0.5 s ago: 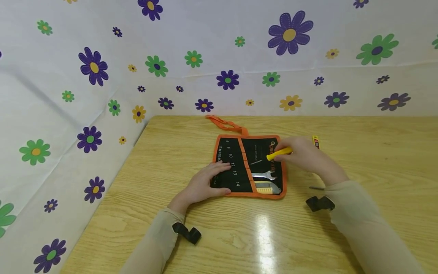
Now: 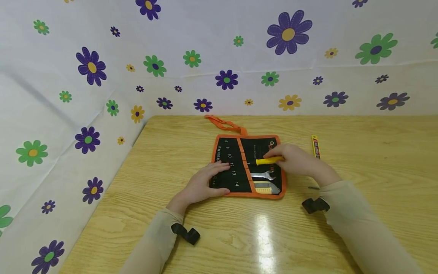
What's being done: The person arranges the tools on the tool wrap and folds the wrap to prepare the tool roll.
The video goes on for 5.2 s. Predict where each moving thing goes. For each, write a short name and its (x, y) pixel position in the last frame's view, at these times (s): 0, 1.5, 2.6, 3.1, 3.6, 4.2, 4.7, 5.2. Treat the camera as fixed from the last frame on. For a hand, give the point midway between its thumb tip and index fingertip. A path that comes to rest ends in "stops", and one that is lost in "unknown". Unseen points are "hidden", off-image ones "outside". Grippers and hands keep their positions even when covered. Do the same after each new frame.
yellow-handled screwdriver: (264, 161) (253, 164) stops
yellow spare blade case: (316, 148) (316, 148) (316, 148) (316, 148) (316, 148) (316, 148) (316, 148) (307, 145)
right hand: (270, 159) (259, 161) (253, 163) (263, 163) (263, 161) (310, 149) (313, 158) (311, 152)

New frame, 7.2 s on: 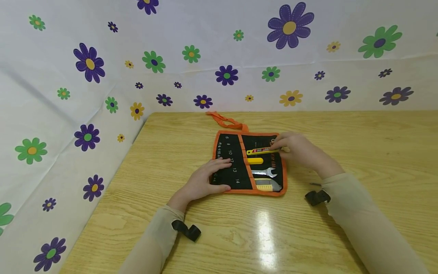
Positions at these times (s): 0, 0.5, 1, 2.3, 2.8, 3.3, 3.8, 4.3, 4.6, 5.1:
yellow spare blade case: (264, 151) (262, 151) (263, 152) (261, 149) (261, 149) (257, 151) (253, 153) stops
right hand: (274, 152) (270, 152) (278, 150) (272, 147) (273, 146) (268, 148) (262, 152) (261, 152) (273, 157) (311, 179)

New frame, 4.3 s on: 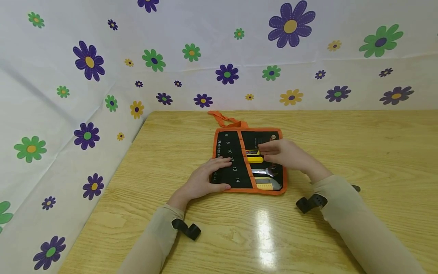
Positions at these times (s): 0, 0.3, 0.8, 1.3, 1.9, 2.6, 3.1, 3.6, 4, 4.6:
black-handled thin metal tool: (355, 188) (355, 188) hidden hidden (286, 151) (269, 143) (264, 142) (261, 145) (254, 144) (249, 144)
right hand: (261, 151) (273, 156) (312, 178) (310, 174) (287, 139) (278, 134) (274, 140) (271, 145) (262, 144) (259, 147)

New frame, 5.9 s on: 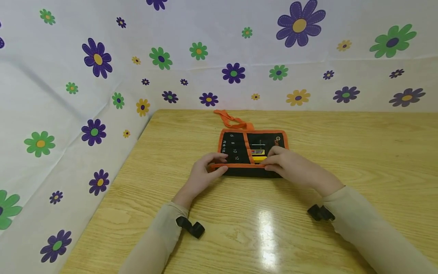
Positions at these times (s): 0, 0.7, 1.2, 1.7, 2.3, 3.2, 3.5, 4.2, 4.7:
black tool wrap with orange trim: (253, 155) (253, 154) (252, 153) (255, 157) (251, 161) stops
right hand: (263, 168) (268, 170) (271, 161) (273, 158) (268, 166) (269, 168) (270, 167) (265, 160) (268, 164)

